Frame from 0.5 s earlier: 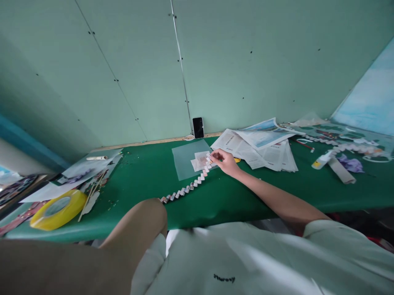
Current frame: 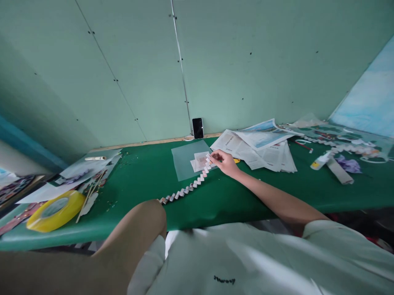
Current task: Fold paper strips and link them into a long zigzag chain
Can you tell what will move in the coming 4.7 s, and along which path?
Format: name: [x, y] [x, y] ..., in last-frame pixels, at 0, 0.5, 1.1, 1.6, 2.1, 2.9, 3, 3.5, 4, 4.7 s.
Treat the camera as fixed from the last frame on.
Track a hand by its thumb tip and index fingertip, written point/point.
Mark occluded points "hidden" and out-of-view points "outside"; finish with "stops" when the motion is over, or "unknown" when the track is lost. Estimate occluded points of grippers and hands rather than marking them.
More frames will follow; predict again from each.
zigzag folded paper chain: [187, 189] [188, 188] [190, 185] [190, 185] [190, 185] [170, 187] [170, 187] [170, 183] stops
right hand: [211, 158]/[211, 158] [210, 157]/[211, 158] [211, 157]/[211, 154] [212, 158]/[212, 155] [212, 157]/[213, 155] [212, 155]/[212, 157] [213, 153]/[213, 158] [212, 162]/[214, 165] [209, 161]/[214, 167] [209, 165]/[210, 168]

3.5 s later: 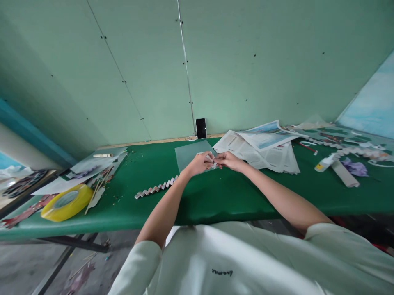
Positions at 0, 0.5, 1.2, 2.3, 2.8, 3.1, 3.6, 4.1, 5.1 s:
zigzag folded paper chain: [173, 180] [171, 180] [172, 180] [168, 181] [156, 179] stops
left hand: [215, 164]/[214, 161] [211, 165]/[209, 166] [212, 166]/[210, 166] [207, 173]/[205, 171] [192, 161]/[193, 160] [189, 158]/[191, 151] [185, 156]/[186, 150] [198, 151]/[202, 151] [200, 157]/[199, 156]
right hand: [214, 161]/[216, 164] [211, 160]/[216, 166] [211, 164]/[212, 167] [207, 167]/[212, 172] [212, 161]/[211, 157] [209, 169]/[206, 157] [210, 170]/[207, 163] [210, 161]/[209, 162] [214, 156]/[214, 157]

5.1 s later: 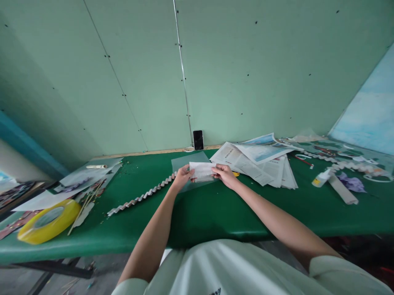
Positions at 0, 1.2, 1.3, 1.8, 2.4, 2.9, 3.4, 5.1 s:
left hand: [196, 170]/[196, 169] [203, 170]/[205, 176] [203, 169]/[205, 177] [202, 168]/[204, 179] [202, 170]/[202, 176] [206, 175]/[202, 180] [201, 169]/[198, 177] [200, 174]/[204, 173]

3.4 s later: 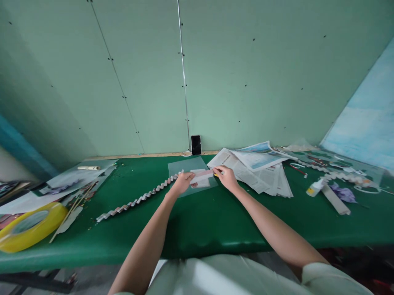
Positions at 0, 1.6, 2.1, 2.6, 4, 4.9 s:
small newspaper strip: [203, 175] [203, 180] [202, 182] [203, 182] [205, 182] [201, 173]
left hand: [198, 174]/[195, 182] [197, 180]/[201, 179] [198, 181]/[203, 180] [198, 183]/[203, 182] [198, 183]/[203, 182] [195, 173]/[196, 171]

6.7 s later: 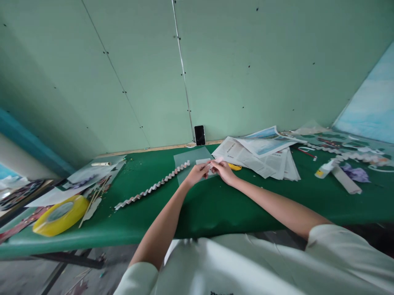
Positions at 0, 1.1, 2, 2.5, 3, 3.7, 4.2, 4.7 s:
small newspaper strip: [207, 165] [210, 164] [211, 163] [212, 162] [211, 161] [209, 159] [209, 156] [210, 160]
left hand: [211, 166]/[210, 172] [212, 167]/[212, 173] [212, 167]/[212, 173] [210, 167]/[210, 173] [207, 164]/[207, 170] [203, 160]/[205, 157] [201, 158]/[204, 157] [204, 160]/[207, 160]

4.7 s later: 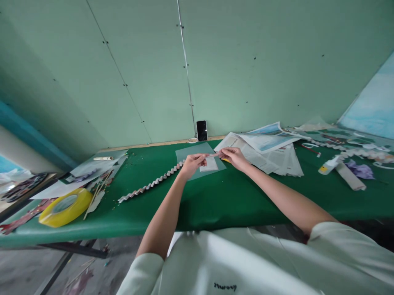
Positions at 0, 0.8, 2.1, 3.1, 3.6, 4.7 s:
left hand: [206, 155]/[209, 155] [216, 164]/[218, 168] [216, 161]/[219, 170] [217, 161]/[216, 170] [213, 158]/[215, 158] [213, 161]/[215, 161]
right hand: [222, 150]/[220, 151] [218, 156]/[214, 152] [217, 154]/[221, 160] unknown

